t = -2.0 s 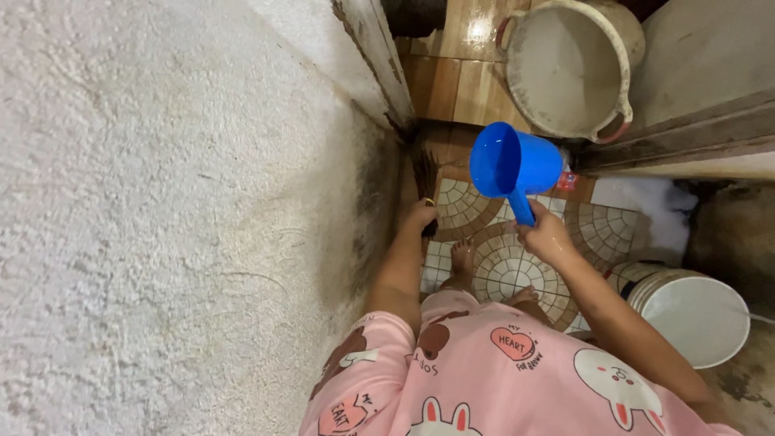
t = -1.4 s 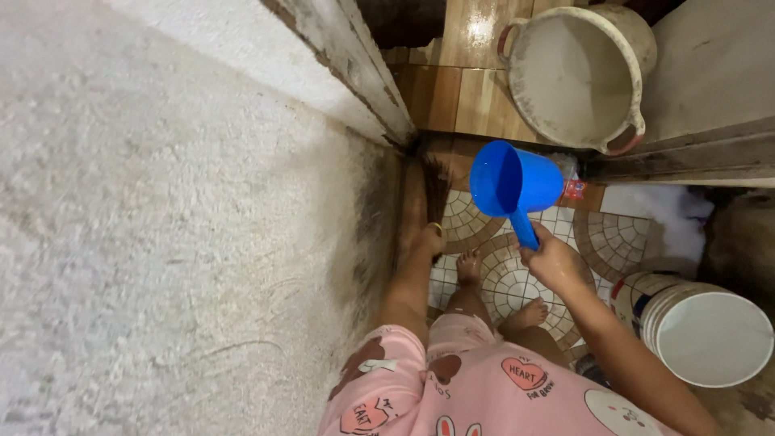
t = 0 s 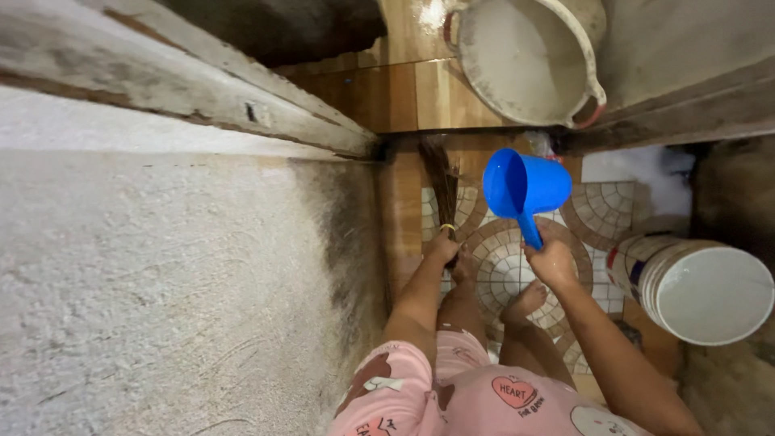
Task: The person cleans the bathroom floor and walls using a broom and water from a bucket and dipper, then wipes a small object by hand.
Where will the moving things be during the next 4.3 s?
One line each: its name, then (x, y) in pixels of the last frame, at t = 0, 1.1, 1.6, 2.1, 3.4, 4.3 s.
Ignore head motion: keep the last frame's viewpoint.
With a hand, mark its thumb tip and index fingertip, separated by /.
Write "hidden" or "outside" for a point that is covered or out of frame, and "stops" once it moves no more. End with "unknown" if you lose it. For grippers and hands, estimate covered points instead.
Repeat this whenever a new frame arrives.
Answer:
blue plastic water dipper: (526, 188) (588, 288) (636, 320) (682, 317) (693, 332) (702, 345)
stick broom with yellow band: (444, 203) (477, 276) (527, 309) (582, 315) (609, 331) (622, 334)
left hand: (464, 243)/(447, 229) (475, 314)/(474, 298) (522, 343)/(516, 322) (582, 344)/(574, 323) (613, 345)/(615, 331) (627, 348)/(630, 338)
right hand: (526, 246)/(530, 232) (591, 339)/(592, 322) (639, 378)/(640, 351) (684, 389)/(686, 358) (694, 396)/(703, 372) (702, 406)/(712, 380)

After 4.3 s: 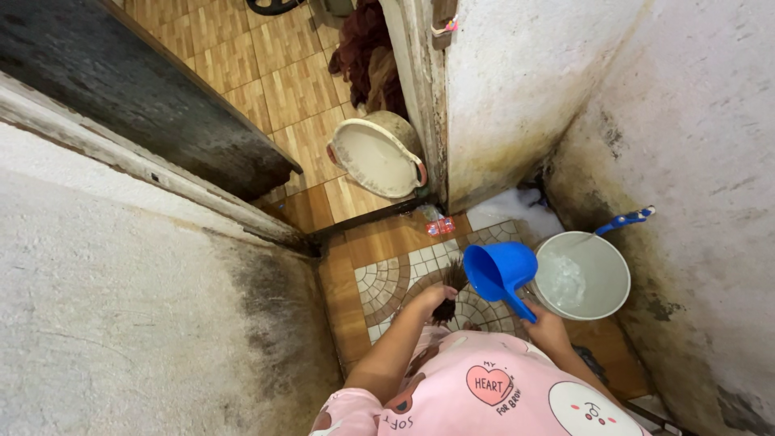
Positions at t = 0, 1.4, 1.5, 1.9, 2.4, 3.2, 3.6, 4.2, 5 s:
blue plastic water dipper: (499, 271) (519, 246) (515, 240) (498, 234) (512, 276) (562, 288) (579, 285) (555, 271) (553, 258)
stick broom with yellow band: (452, 286) (461, 257) (457, 252) (447, 232) (454, 229) (484, 239) (500, 242) (488, 247) (482, 241)
left hand: (456, 294)/(463, 290) (460, 264)/(467, 263) (456, 259)/(463, 259) (442, 237)/(450, 238) (443, 231)/(449, 234) (453, 253)/(463, 251) (453, 250)/(462, 250) (448, 243)/(456, 245) (453, 254)/(456, 255)
right hand: (521, 318)/(523, 297) (525, 292)/(534, 277) (519, 283)/(528, 270) (500, 257)/(495, 255) (480, 296)/(484, 289) (534, 300)/(533, 300) (558, 292)/(561, 294) (538, 273)/(537, 282) (529, 288)/(531, 290)

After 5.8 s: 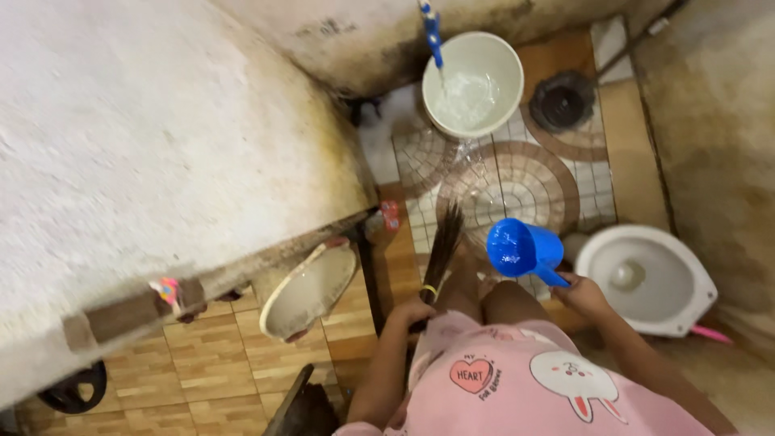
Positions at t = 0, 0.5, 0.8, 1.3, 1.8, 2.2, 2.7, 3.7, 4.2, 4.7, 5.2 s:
blue plastic water dipper: (524, 249) (548, 306) (558, 340) (591, 374) (604, 382) (575, 340) (543, 275) (477, 177) (500, 127) (485, 79) (472, 93)
stick broom with yellow band: (440, 260) (467, 297) (499, 314) (551, 336) (567, 341) (540, 311) (486, 274) (439, 222) (413, 180) (414, 153) (420, 141)
left hand: (439, 314)/(434, 305) (439, 346)/(436, 330) (465, 355)/(462, 334) (512, 358)/(506, 341) (534, 363)/(554, 322) (515, 350)/(510, 337) (478, 314)/(473, 308) (445, 241)/(444, 243) (428, 204)/(428, 209) (426, 175)/(430, 179) (433, 144)/(444, 147)
right hand: (549, 286)/(549, 275) (567, 353)/(563, 346) (573, 389)/(570, 382) (596, 416)/(592, 413) (604, 419)/(601, 417) (577, 384)/(577, 377) (539, 324)/(544, 318) (508, 242)/(506, 231) (532, 150)/(529, 143) (512, 75)/(507, 78) (454, 135)/(449, 151)

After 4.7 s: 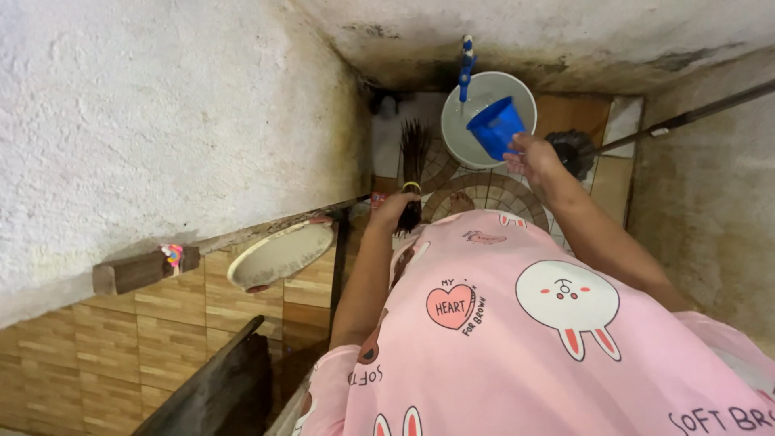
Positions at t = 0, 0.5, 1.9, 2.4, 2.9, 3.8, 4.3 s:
stick broom with yellow band: (412, 173) (420, 165) (396, 154) (380, 155) (393, 168) (430, 178) (432, 207)
left hand: (415, 196)/(417, 200) (430, 173)/(439, 177) (403, 146)/(416, 152) (397, 155)/(406, 153) (405, 155)/(417, 159) (451, 197)/(439, 190) (454, 225)/(443, 222)
right hand: (517, 139)/(512, 138) (449, 175)/(441, 185) (404, 148)/(396, 160) (384, 159)/(378, 173) (398, 155)/(395, 172) (458, 184)/(457, 194) (456, 213)/(462, 221)

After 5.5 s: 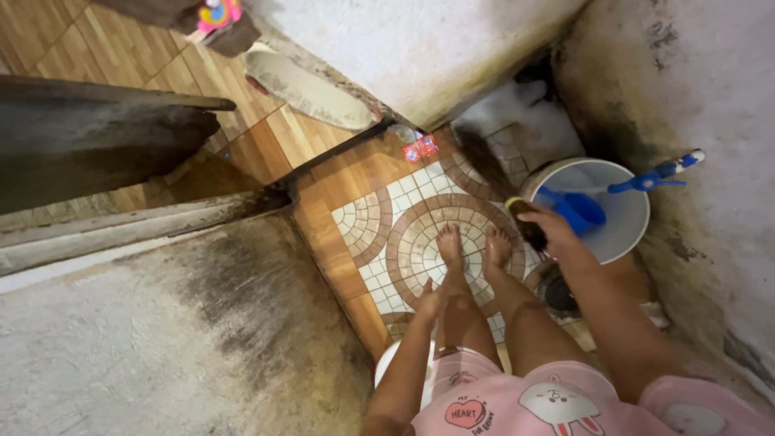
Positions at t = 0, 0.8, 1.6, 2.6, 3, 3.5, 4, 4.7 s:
stick broom with yellow band: (503, 187) (526, 176) (552, 172) (541, 146) (490, 171) (543, 147) (537, 170) (515, 195)
left hand: (444, 283)/(430, 272) (452, 274)/(438, 261) (463, 253)/(466, 239) (447, 268)/(441, 257) (452, 260)/(447, 250) (453, 271)/(443, 258) (452, 263)/(452, 252) (448, 249)/(471, 260)
right hand: (521, 216)/(518, 204) (543, 211)/(543, 197) (559, 193)/(560, 186) (555, 175)/(556, 167) (514, 187)/(511, 191) (558, 173)/(556, 167) (559, 191)/(557, 195) (540, 212)/(533, 216)

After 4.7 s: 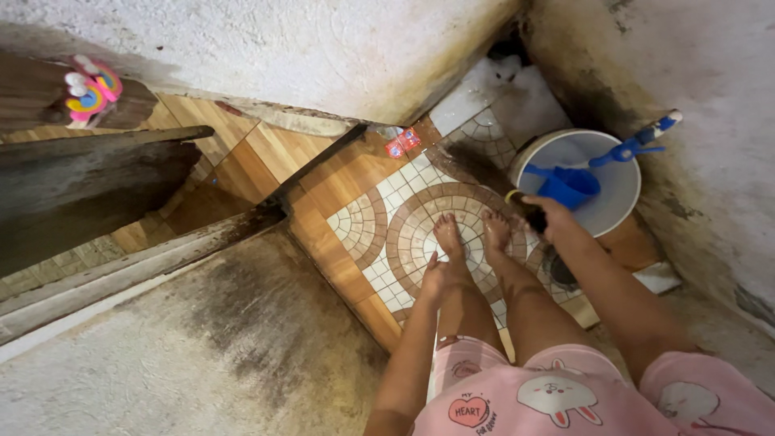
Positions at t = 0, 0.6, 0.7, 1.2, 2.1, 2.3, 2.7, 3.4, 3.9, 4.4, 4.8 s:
stick broom with yellow band: (496, 183) (536, 156) (515, 176) (542, 143) (529, 110) (510, 144) (503, 178) (478, 179) (528, 142) (488, 177) (530, 140)
left hand: (437, 247)/(461, 256) (441, 258)/(457, 259) (441, 254)/(461, 258) (444, 269)/(437, 256) (433, 276)/(423, 268) (437, 279)/(433, 271) stops
right hand: (524, 197)/(519, 201) (547, 183)/(548, 175) (533, 201)/(530, 193) (552, 167)/(550, 165) (543, 128)/(540, 128) (535, 171)/(532, 166) (531, 190)/(532, 193) (514, 196)/(508, 191) (547, 163)/(546, 162) (512, 192)/(512, 192) (544, 171)/(547, 166)

